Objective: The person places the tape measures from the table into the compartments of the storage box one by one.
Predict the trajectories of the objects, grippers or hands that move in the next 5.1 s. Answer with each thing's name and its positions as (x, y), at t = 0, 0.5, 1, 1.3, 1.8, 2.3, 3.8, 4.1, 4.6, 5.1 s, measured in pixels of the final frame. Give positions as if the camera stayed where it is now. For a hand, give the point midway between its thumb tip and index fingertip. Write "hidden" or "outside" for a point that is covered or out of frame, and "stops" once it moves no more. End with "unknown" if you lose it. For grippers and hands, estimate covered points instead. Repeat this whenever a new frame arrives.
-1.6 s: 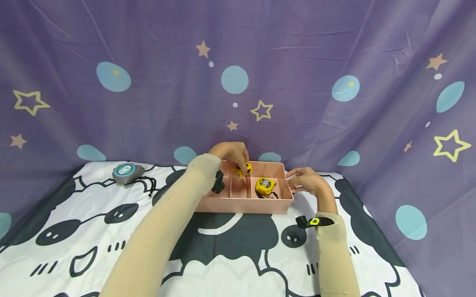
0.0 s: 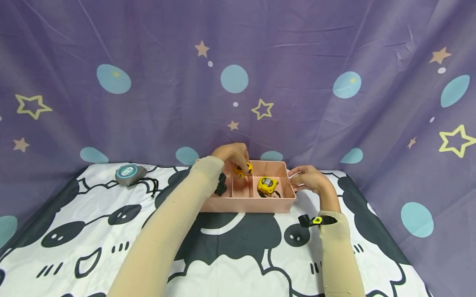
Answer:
small yellow tape measure: (244, 169) (243, 171) (243, 171) (243, 171) (243, 171) (243, 172) (244, 175) (244, 176) stops

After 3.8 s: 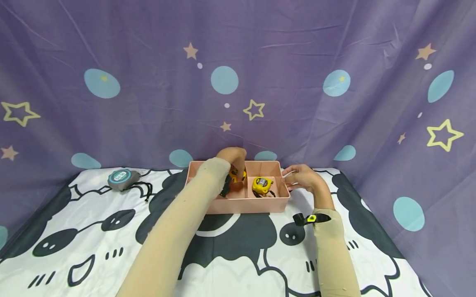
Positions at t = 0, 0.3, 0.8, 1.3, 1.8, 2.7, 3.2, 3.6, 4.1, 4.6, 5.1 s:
small yellow tape measure: (238, 176) (239, 176) (239, 177) (239, 180) (239, 180) (240, 181) (240, 181) (241, 182) (240, 183) stops
left hand: (235, 173) (235, 174) (236, 171) (236, 173) (236, 176) (235, 180) (235, 180) (233, 179) (236, 183) (234, 179) (233, 184)

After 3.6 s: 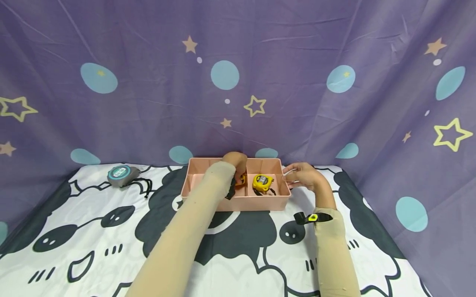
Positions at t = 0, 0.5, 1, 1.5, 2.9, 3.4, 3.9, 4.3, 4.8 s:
left hand: (233, 177) (236, 180) (234, 176) (233, 181) (239, 179) (239, 166) (225, 153) (192, 134) (153, 119)

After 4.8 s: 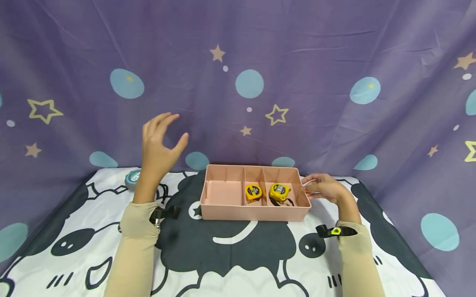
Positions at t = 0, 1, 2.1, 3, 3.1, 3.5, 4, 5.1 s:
left hand: (178, 125) (140, 136) (141, 168) (141, 177) stops

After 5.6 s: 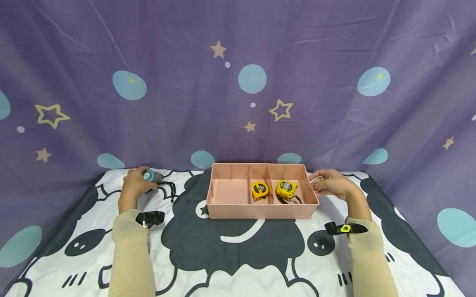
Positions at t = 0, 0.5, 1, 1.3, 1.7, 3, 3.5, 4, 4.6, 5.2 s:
gray and teal tape measure: (150, 178) (149, 178) (148, 178) (147, 180) (148, 178) (164, 160) (180, 159) (185, 156) (201, 145) (217, 141)
left hand: (146, 177) (146, 177) (144, 178) (143, 179) (143, 178) (163, 159) (178, 158) (184, 154) (198, 143) (214, 142)

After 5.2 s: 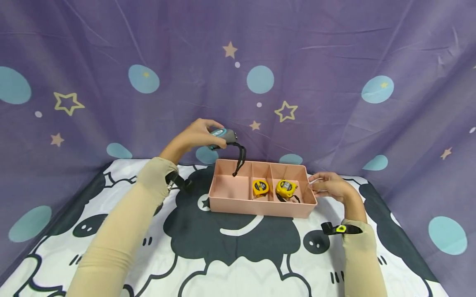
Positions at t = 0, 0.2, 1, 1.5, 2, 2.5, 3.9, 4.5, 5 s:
gray and teal tape measure: (222, 137) (224, 137) (233, 146) (238, 156) (241, 163) (240, 162) (243, 171) (240, 176) (240, 176)
left hand: (220, 138) (222, 139) (231, 147) (235, 155) (237, 163) (237, 161) (238, 172) (237, 178) (237, 180)

